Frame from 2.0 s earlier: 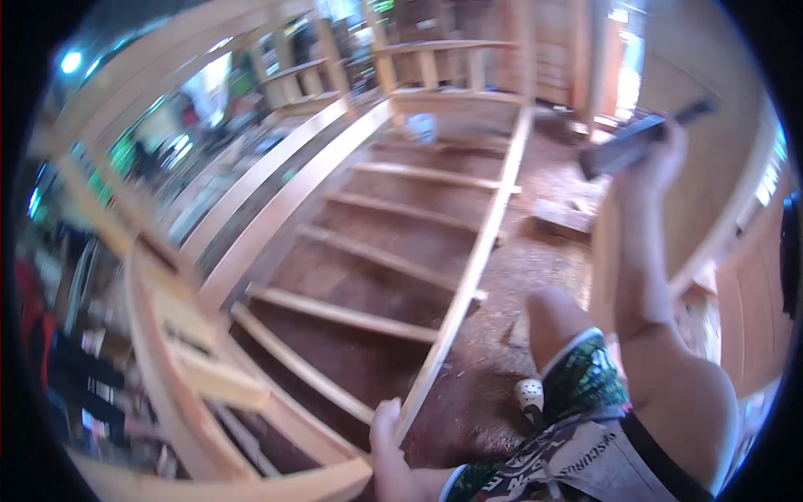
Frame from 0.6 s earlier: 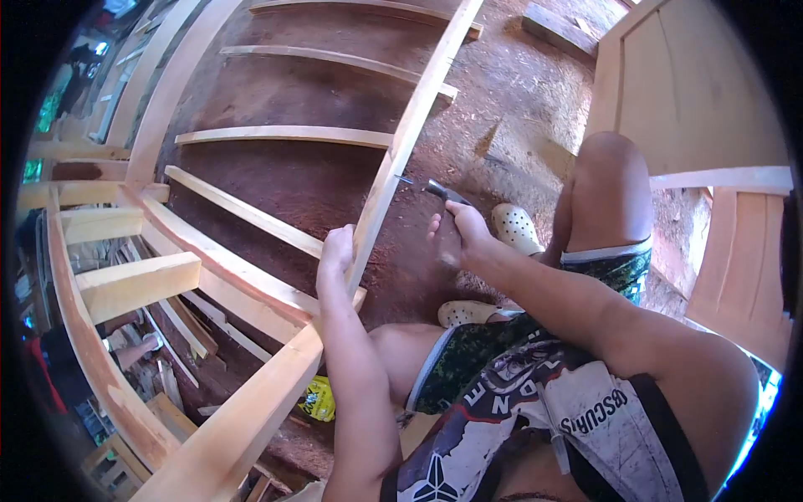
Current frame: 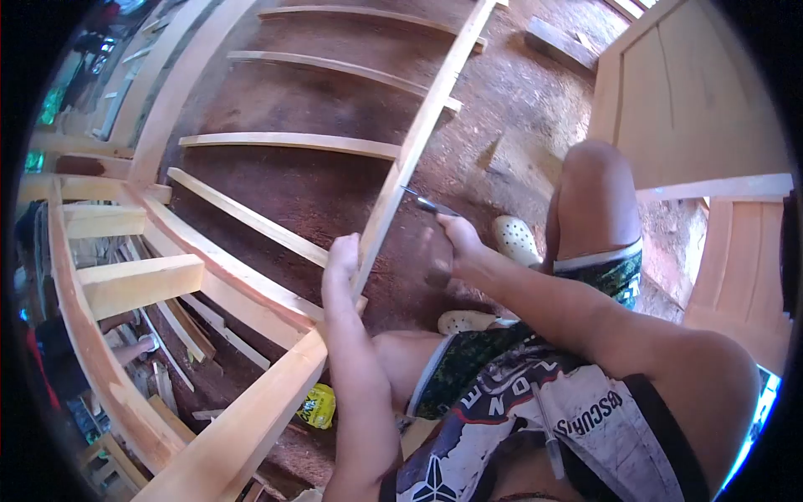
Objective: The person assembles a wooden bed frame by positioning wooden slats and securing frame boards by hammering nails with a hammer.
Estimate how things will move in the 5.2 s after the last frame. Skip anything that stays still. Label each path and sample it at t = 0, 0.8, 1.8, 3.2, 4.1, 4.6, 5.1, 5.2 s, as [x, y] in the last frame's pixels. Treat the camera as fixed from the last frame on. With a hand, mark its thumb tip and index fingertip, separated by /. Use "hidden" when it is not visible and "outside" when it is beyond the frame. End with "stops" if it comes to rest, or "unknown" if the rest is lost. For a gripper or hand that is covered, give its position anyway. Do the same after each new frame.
claw hammer with dark handle: [440, 235] [454, 152] [462, 90] [503, 112] [528, 113] [551, 175] [521, 235] [534, 221]
left hand: [354, 235]/[361, 248] [368, 183]/[367, 198] [356, 186]/[361, 199] [360, 185]/[357, 202] [355, 175]/[354, 197] [372, 178]/[361, 194] [358, 214]/[350, 230] [353, 222]/[350, 231]
right hand: [436, 216]/[428, 226] [443, 127]/[443, 135] [440, 80]/[446, 75] [514, 88]/[509, 82] [532, 76]/[532, 82] [580, 121]/[534, 137] [504, 213]/[504, 222] [513, 199]/[516, 213]

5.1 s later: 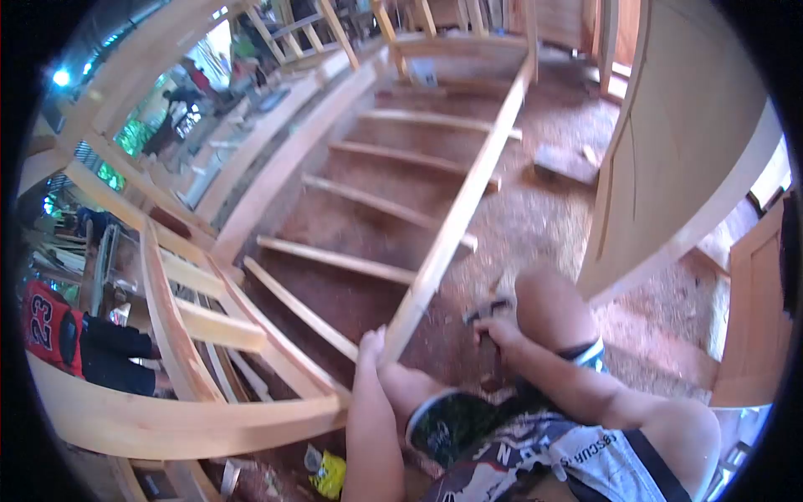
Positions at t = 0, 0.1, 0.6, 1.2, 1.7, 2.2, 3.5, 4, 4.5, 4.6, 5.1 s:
claw hammer with dark handle: [488, 341] [491, 329] [488, 270] [493, 271] [495, 272] [503, 270] [499, 268] [497, 263] [465, 210] [462, 201] [461, 202]
left hand: [383, 323]/[378, 335] [378, 329]/[377, 336] [380, 316]/[378, 321] [373, 327]/[375, 327] [373, 344]/[378, 341] [361, 346]/[360, 343] [366, 334]/[365, 340] [391, 283]/[395, 297] stops
right hand: [475, 325]/[474, 331] [475, 313]/[476, 323] [476, 266]/[475, 270] [480, 258]/[481, 262] [479, 257]/[482, 267] [488, 254]/[491, 262] [484, 247]/[485, 258] [486, 237]/[487, 245] [460, 190]/[465, 198] [455, 182]/[462, 190] [456, 191]/[469, 190]

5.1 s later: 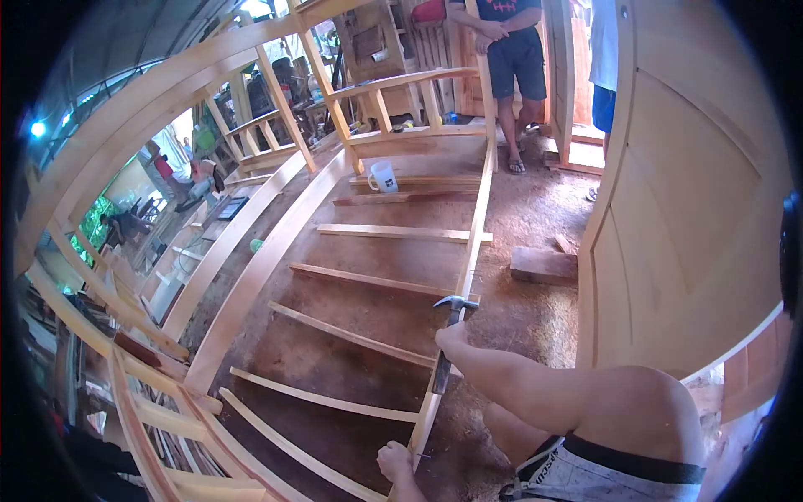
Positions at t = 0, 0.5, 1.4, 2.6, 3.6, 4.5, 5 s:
claw hammer with dark handle: [448, 343] [450, 341] [448, 335] [451, 328] [455, 362] outside outside
left hand: [389, 444]/[392, 452] [393, 445]/[396, 454] [402, 447]/[404, 456] [448, 252]/[434, 257] [497, 287]/[491, 281] [493, 396]/[486, 392] [437, 415]/[439, 414]
right hand: [442, 333]/[455, 328] [448, 333]/[460, 331] [440, 322]/[456, 322] [445, 328]/[458, 329] [452, 354]/[457, 354] outside outside

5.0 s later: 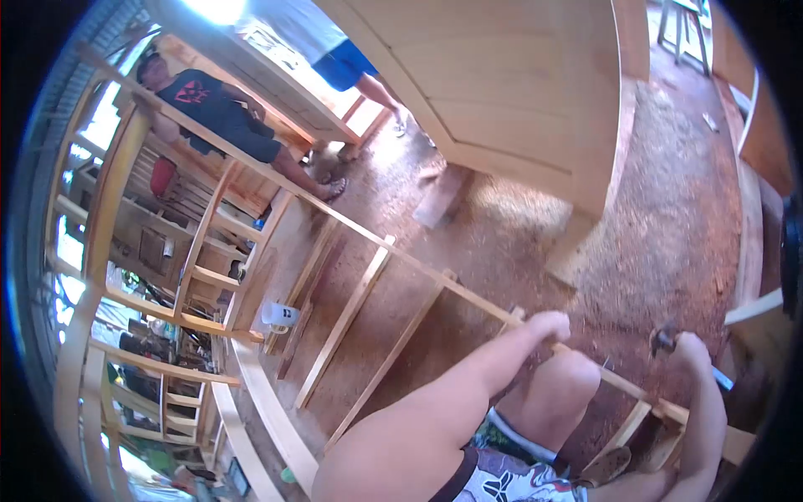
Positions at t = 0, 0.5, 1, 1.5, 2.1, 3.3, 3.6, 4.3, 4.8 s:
claw hammer with dark handle: [690, 356] [695, 291] [706, 348] [696, 338] [697, 336] [714, 338] [744, 328] hidden hidden
small metal nails: hidden hidden hidden hidden [699, 299] [714, 304] [706, 319] [691, 345] [690, 336]
left hand: [554, 340]/[552, 339] [611, 284]/[609, 281] [678, 309]/[681, 313] [688, 295]/[690, 294] [692, 294]/[697, 291] [716, 298]/[705, 297] [705, 291]/[700, 291] [690, 338]/[694, 335] [703, 376]/[700, 376]
right hand: [673, 357]/[677, 351] [685, 277]/[690, 269] [710, 311]/[714, 308] [697, 302]/[701, 294] [695, 302]/[699, 302] [714, 307]/[714, 310] [759, 272]/[764, 258] unknown

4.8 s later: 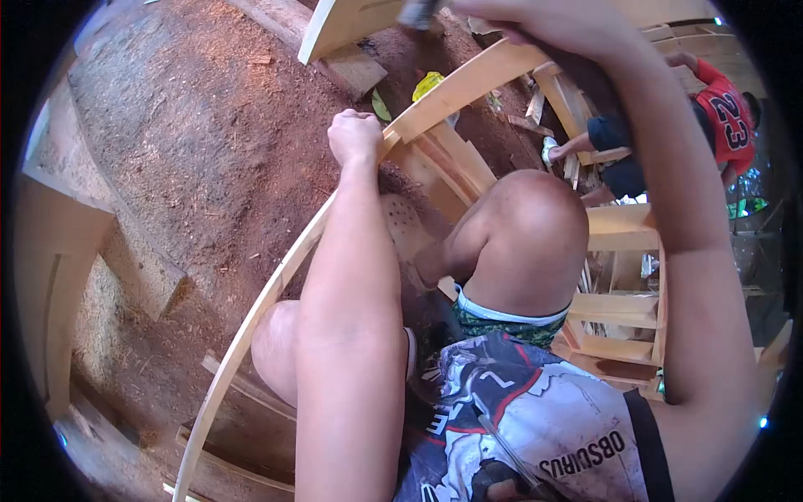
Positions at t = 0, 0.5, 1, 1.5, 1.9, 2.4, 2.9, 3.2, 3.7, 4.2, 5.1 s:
claw hammer with dark handle: [527, 35] [352, 48] [325, 78] [300, 52] [332, 29] [378, 97] [365, 118] [365, 122] [365, 122] [362, 125] [362, 129]
small metal nails: [302, 127] [285, 131] [263, 137] [204, 45] hidden hidden hidden hidden hidden hidden hidden
left hand: [367, 117]/[363, 120] [374, 129]/[371, 128] [248, 136]/[250, 139] [194, 49]/[188, 61] [277, 64]/[272, 74] [393, 128]/[391, 135] [388, 131]/[384, 138] stops
right hand: [469, 5]/outside [292, 56]/[291, 50] [275, 73]/[251, 82] [220, 51]/[211, 55] [295, 53]/[286, 60] [375, 104]/[378, 109] [380, 124]/[376, 127] [384, 127]/[378, 131] [379, 126]/[376, 130] [379, 130]/[376, 133] [373, 129]/[374, 136]

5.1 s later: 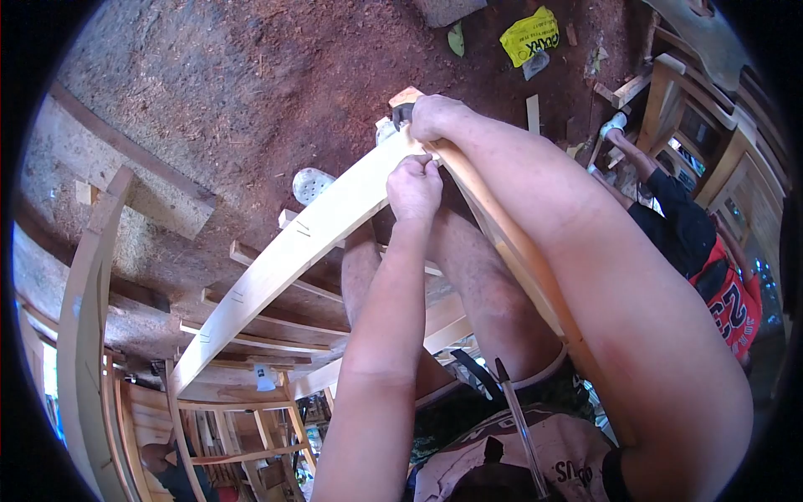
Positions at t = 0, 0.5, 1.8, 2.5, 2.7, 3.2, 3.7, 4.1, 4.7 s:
claw hammer with dark handle: [417, 117] [416, 117] [461, 117] [454, 113] [443, 101] [456, 123] [443, 79] [452, 108] [399, 99]
small metal nails: hidden hidden [407, 130] [410, 131] hidden hidden hidden hidden [367, 136]
left hand: [431, 162]/[426, 159] [432, 160]/[424, 158] [415, 141]/[412, 139] [414, 140]/[413, 138] [415, 143]/[414, 142] [416, 143]/[414, 142] [416, 142]/[413, 140] [415, 143]/[413, 142] [350, 113]/[358, 105]
right hand: [428, 131]/[427, 126] [428, 145]/[430, 129] [465, 133]/[465, 116] [459, 130]/[471, 118] [449, 120]/[458, 106] [462, 133]/[469, 120] [455, 114]/[466, 100] [461, 127]/[474, 112] [381, 119]/[380, 115]

